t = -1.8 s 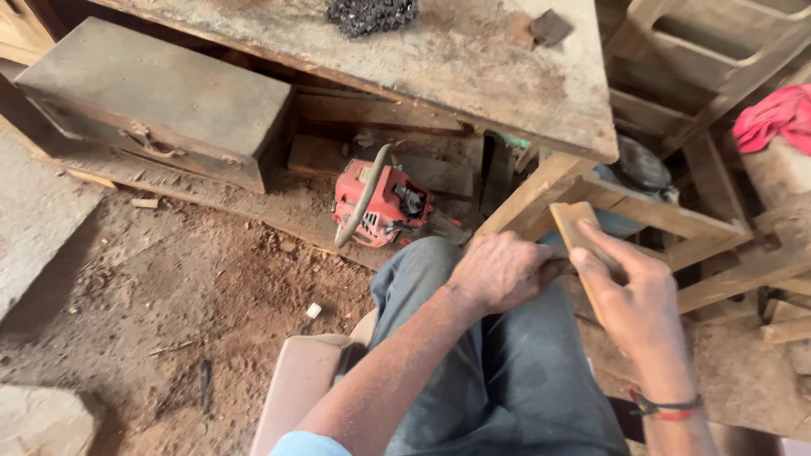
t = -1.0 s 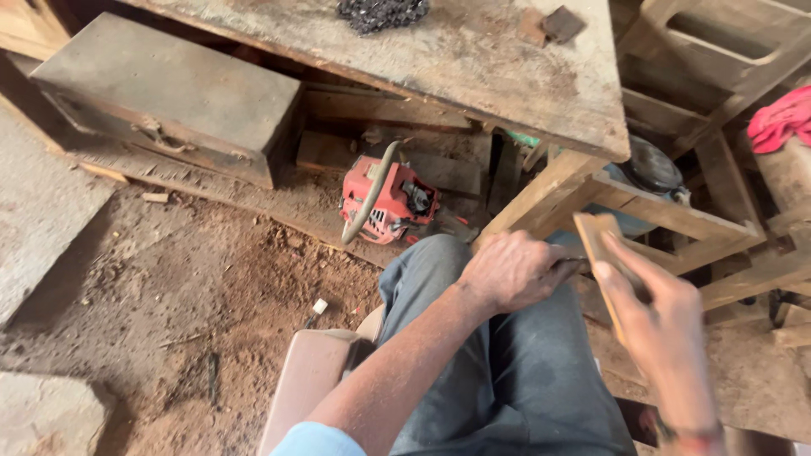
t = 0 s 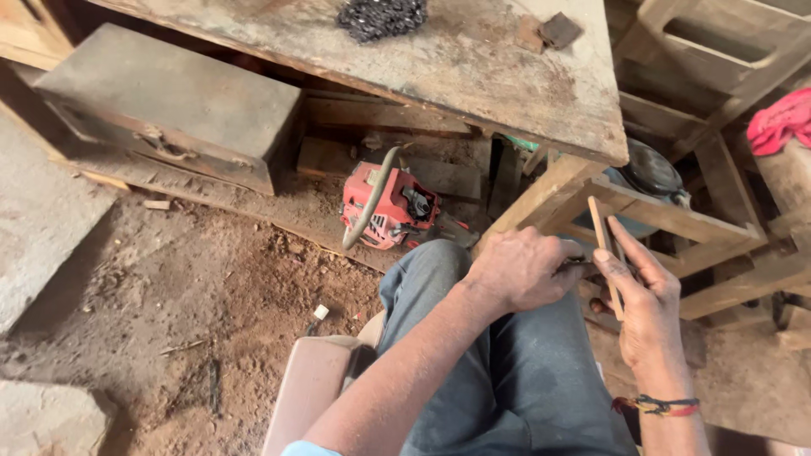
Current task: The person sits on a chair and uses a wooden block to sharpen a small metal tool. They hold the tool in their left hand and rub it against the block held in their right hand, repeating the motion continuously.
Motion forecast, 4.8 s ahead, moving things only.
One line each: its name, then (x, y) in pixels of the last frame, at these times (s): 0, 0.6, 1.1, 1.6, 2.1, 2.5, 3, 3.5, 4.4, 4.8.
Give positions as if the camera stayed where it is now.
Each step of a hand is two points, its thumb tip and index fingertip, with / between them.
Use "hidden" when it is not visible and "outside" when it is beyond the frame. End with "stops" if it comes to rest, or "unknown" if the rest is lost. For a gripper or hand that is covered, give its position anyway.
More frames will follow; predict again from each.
wooden sharpening block: (607, 257) (637, 308) (607, 257) (606, 268) (615, 289) (612, 285) (617, 270) (608, 248) stops
right hand: (597, 255)/(607, 224) (632, 315)/(641, 281) (597, 270)/(612, 238) (595, 274)/(611, 242) (602, 273)/(618, 239) (603, 273)/(618, 239) (603, 271)/(620, 239) (600, 258)/(615, 224) (604, 268)/(619, 235) (605, 261)/(621, 228)

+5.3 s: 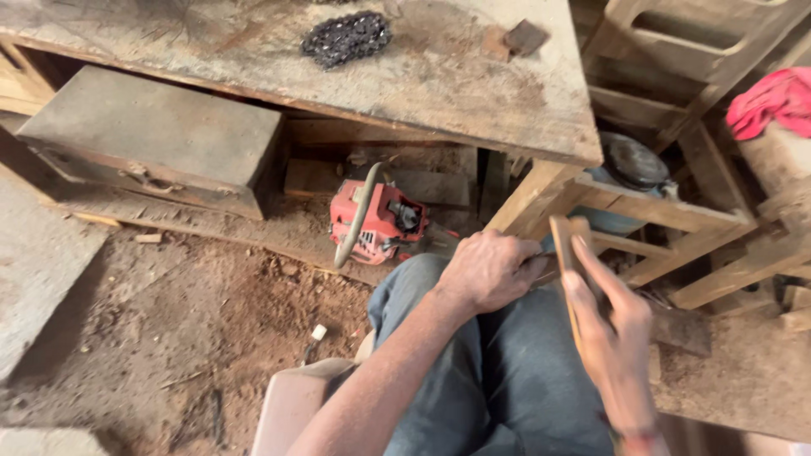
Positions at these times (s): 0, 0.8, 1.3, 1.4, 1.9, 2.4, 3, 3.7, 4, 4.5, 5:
wooden sharpening block: (575, 272) (612, 294) (577, 279) (582, 298) (576, 276) (568, 265) (600, 268) (608, 312) (599, 302) (604, 313) (598, 297)
small flat metal blade: (546, 263) (553, 264) (549, 271) (547, 272) (547, 273) (541, 275) (556, 271) (555, 280) stops
left hand: (542, 261)/(532, 265) (542, 271)/(541, 263) (538, 272)/(541, 269) (540, 272)/(538, 270) (539, 278)/(540, 275) (530, 276)/(538, 270) (545, 278)/(553, 268) (548, 290)/(546, 281) (554, 291)/(549, 285) (554, 292)/(559, 281) (552, 295)/(548, 290)
right hand: (570, 274)/(582, 241) (608, 308)/(619, 274) (573, 284)/(584, 247) (569, 283)/(581, 247) (565, 282)/(576, 246) (569, 278)/(580, 244) (602, 271)/(606, 241) (607, 319)/(612, 286) (590, 296)/(595, 261) (592, 303)/(599, 269) (586, 294)/(592, 257)

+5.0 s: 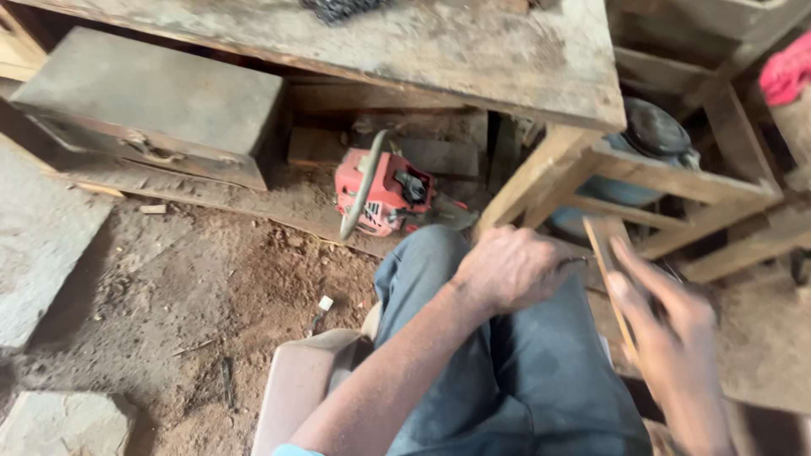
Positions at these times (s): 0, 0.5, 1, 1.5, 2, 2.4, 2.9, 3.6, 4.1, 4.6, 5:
wooden sharpening block: (618, 280) (599, 257) (602, 261) (616, 244) (600, 250) (639, 308) (626, 297) (596, 242) (640, 302) (604, 275) (610, 274)
small flat metal blade: (572, 262) (567, 267) (567, 266) (575, 264) (580, 263) (585, 260) (583, 262) (579, 259) (584, 244) (576, 246) (578, 246)
left hand: (567, 275)/(561, 270) (566, 274)/(567, 265) (565, 271)/(568, 262) (569, 272)/(570, 259) (578, 267)/(561, 267) (568, 265)/(553, 271) (562, 268)/(552, 275) (564, 263)/(562, 268) (588, 248)/(549, 253) (583, 250)/(557, 252) (583, 249)/(557, 252)
right hand: (606, 276)/(613, 237) (597, 270)/(606, 240) (601, 268)/(608, 233) (621, 237)/(619, 207) (600, 248)/(606, 218) (644, 321)/(644, 290) (619, 286)/(623, 254) (601, 233)/(600, 204) (634, 299)/(640, 267) (596, 271)/(610, 238) (598, 266)/(611, 231)

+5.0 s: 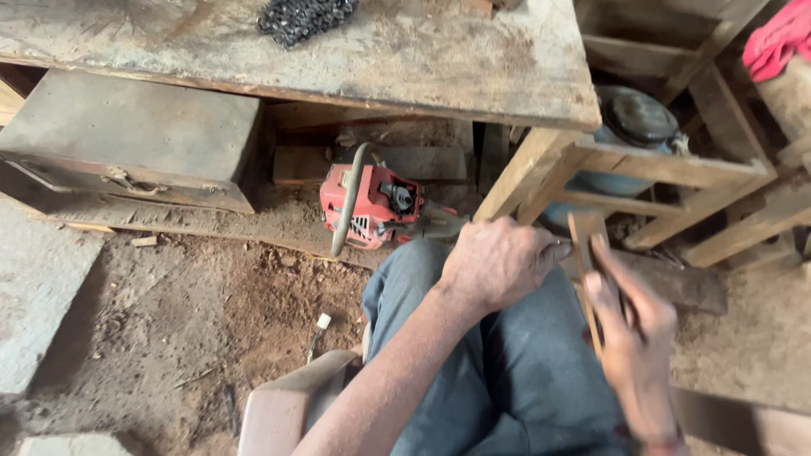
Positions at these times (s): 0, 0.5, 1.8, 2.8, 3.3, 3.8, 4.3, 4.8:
wooden sharpening block: (597, 274) (583, 245) (584, 235) (585, 241) (589, 260) (595, 274) (590, 229) (608, 219)
right hand: (584, 266)/(594, 229) (581, 257)/(591, 222) (580, 249)/(589, 214) (580, 246)/(592, 210) (581, 260)/(591, 223) (581, 264)/(594, 227) (584, 231)/(603, 197) (583, 228)/(617, 183)

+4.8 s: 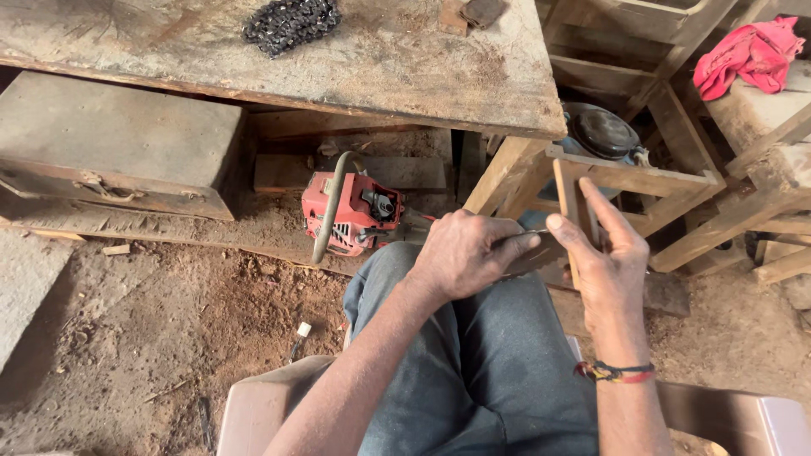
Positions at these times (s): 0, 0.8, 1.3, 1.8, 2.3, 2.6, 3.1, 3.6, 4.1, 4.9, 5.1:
wooden sharpening block: (575, 219) (561, 221) (582, 247) (575, 279) (555, 252) (568, 285) (560, 259) (541, 245) (544, 247) (543, 247) (571, 279)
small flat metal blade: (532, 248) (523, 250) (533, 251) (523, 257) (525, 257) (525, 259) (526, 255) (518, 256) (519, 258) stops
left hand: (539, 242)/(516, 245) (526, 253)/(514, 247) (524, 256)/(513, 249) (523, 259)/(520, 257) (520, 265)/(517, 258) (517, 262)/(516, 261) (522, 261)/(525, 257) (516, 262)/(518, 258) (516, 261)/(514, 257) (520, 262)/(521, 257) (515, 257)/(525, 251)
right hand: (553, 227)/(583, 187) (538, 226)/(564, 186) (584, 249)/(585, 217) (566, 277)/(570, 244) (548, 257)/(550, 233) (550, 270)/(555, 237) (553, 263)/(554, 238) (534, 240)/(535, 213) (542, 249)/(544, 221) (540, 245)/(541, 219) (562, 271)/(567, 241)

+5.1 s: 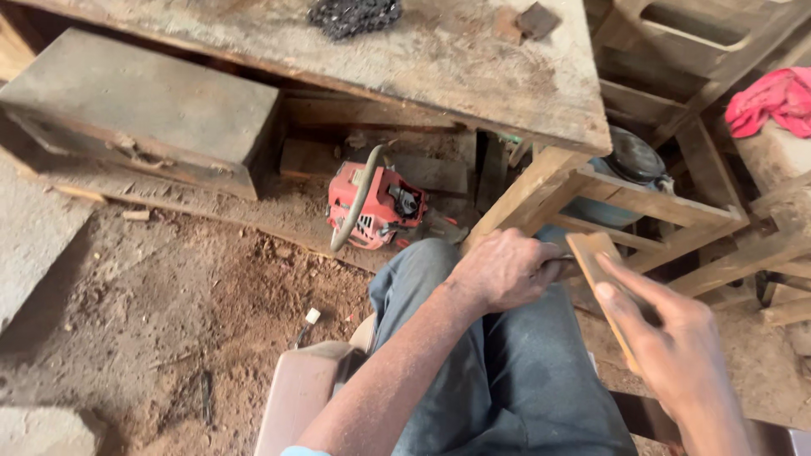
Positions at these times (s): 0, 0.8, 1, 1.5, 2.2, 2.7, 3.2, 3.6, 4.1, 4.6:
wooden sharpening block: (611, 293) (624, 233) (615, 259) (599, 265) (594, 262) (602, 292) (604, 292) (605, 290) (600, 274) (592, 254)
left hand: (556, 266)/(564, 261) (558, 266)/(555, 260) (564, 265)/(553, 260) (569, 267)/(565, 256) (560, 257)/(566, 250) (554, 259)/(568, 247) (562, 254)/(567, 244) (559, 255)/(552, 258) stops
right hand: (604, 284)/(609, 255) (629, 220)/(622, 201) (629, 253)/(615, 233) (601, 258)/(596, 230) (585, 263)/(594, 231) (594, 283)/(604, 247) (593, 275)/(602, 242) (588, 271)/(600, 235) (585, 276)/(597, 243) (584, 264)/(598, 233)

